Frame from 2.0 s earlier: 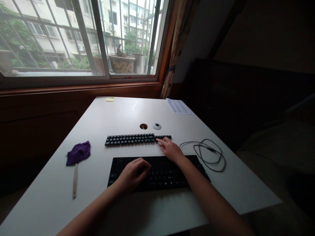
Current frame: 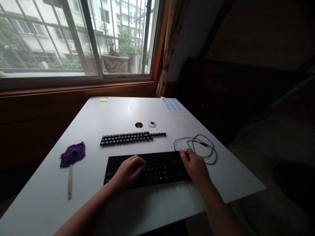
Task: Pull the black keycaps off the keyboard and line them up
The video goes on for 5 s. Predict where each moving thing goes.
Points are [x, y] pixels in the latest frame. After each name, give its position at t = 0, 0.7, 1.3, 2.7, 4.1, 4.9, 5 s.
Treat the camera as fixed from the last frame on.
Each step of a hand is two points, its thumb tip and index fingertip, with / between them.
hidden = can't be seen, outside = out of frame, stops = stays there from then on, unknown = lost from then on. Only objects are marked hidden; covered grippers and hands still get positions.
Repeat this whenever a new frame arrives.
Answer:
wire keycap puller: [185, 155] [184, 156] [180, 155] [153, 158] [153, 160] [163, 145] [163, 145]
black keycap: hidden hidden [173, 159] [145, 162] [144, 161] [157, 144] [157, 144]
right hand: [182, 152]/[181, 155] [185, 150]/[183, 158] [183, 149]/[181, 157] [157, 151]/[156, 160] [149, 163]/[146, 159] [160, 145]/[158, 144] [160, 145]/[157, 143]

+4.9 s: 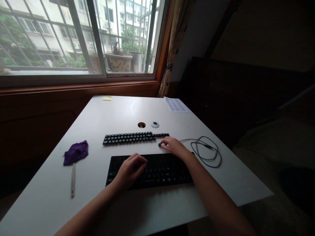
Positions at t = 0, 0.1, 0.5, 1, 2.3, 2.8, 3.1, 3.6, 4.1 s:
wire keycap puller: [166, 146] [166, 145] [166, 149] [164, 149] [162, 145] [166, 142] [189, 146] [194, 153] [190, 155]
black keycap: [160, 145] [160, 145] [160, 145] [160, 142] [157, 138] stops
right hand: [162, 146]/[160, 145] [163, 146]/[160, 144] [166, 148]/[160, 144] [166, 149]/[159, 143] [163, 145]/[157, 138] [166, 142]/[162, 140] [185, 142]/[185, 148] [189, 150]/[189, 154] [186, 151]/[185, 157]

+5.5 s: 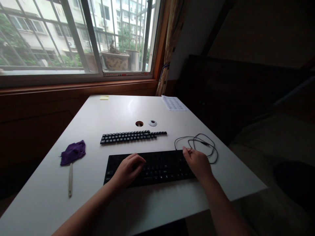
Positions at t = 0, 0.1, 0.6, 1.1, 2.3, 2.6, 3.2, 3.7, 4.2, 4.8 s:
wire keycap puller: [188, 153] [186, 154] [187, 153] [186, 154] [151, 157] [151, 157] [153, 156] [156, 159] [152, 163] [151, 163]
black keycap: hidden hidden [180, 159] [180, 158] [144, 160] [143, 160] [142, 159] [144, 156] [144, 161] [142, 160]
left hand: [143, 164]/[145, 165] [143, 164]/[145, 165] [143, 164]/[145, 165] [143, 164]/[145, 165] [144, 164]/[143, 158] [144, 165]/[142, 157] [142, 160]/[142, 157] [143, 163]/[142, 156] [144, 165]/[142, 155] [141, 164]/[140, 152]
right hand: [183, 149]/[185, 157] [182, 150]/[185, 157] [187, 145]/[189, 156] [185, 146]/[186, 156] [152, 150]/[153, 160] [152, 149]/[152, 158] [156, 150]/[157, 160] [152, 158]/[148, 154] [147, 165]/[144, 161] [145, 164]/[142, 160]

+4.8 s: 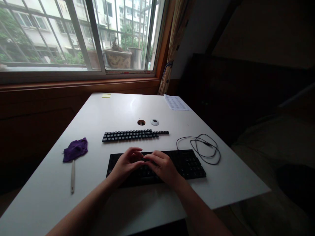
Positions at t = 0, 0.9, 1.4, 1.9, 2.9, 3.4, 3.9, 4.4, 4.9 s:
wire keycap puller: [153, 162] [154, 162] [154, 163] [153, 163] [153, 165] [166, 147] [167, 143] [166, 142] [166, 146]
black keycap: [144, 159] [144, 159] [144, 160] [144, 161] [144, 162] [159, 145] [162, 141] stops
left hand: [143, 162]/[142, 151] [143, 162]/[142, 155] [144, 163]/[143, 156] [144, 164]/[144, 155] [144, 165]/[144, 154] [141, 159]/[141, 155] [141, 161]/[142, 156] [142, 161]/[143, 159] [141, 160]/[144, 159]
right hand: [147, 163]/[144, 159] [147, 162]/[144, 157] [148, 163]/[143, 159] [147, 163]/[143, 160] [148, 164]/[143, 160] [161, 147]/[159, 143] [164, 142]/[162, 141] [164, 140]/[162, 138] [166, 145]/[161, 139]

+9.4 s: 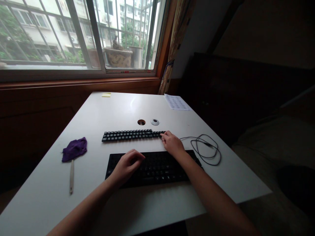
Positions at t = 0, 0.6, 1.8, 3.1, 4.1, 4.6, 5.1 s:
wire keycap puller: [164, 141] [163, 142] [193, 142] [195, 152] [200, 152] [198, 153] [196, 154]
right hand: [164, 139]/[160, 135] [164, 141]/[160, 135] [193, 138]/[191, 142] [192, 147]/[191, 157] [197, 147]/[195, 152] [194, 148]/[193, 155] [192, 148]/[191, 155]

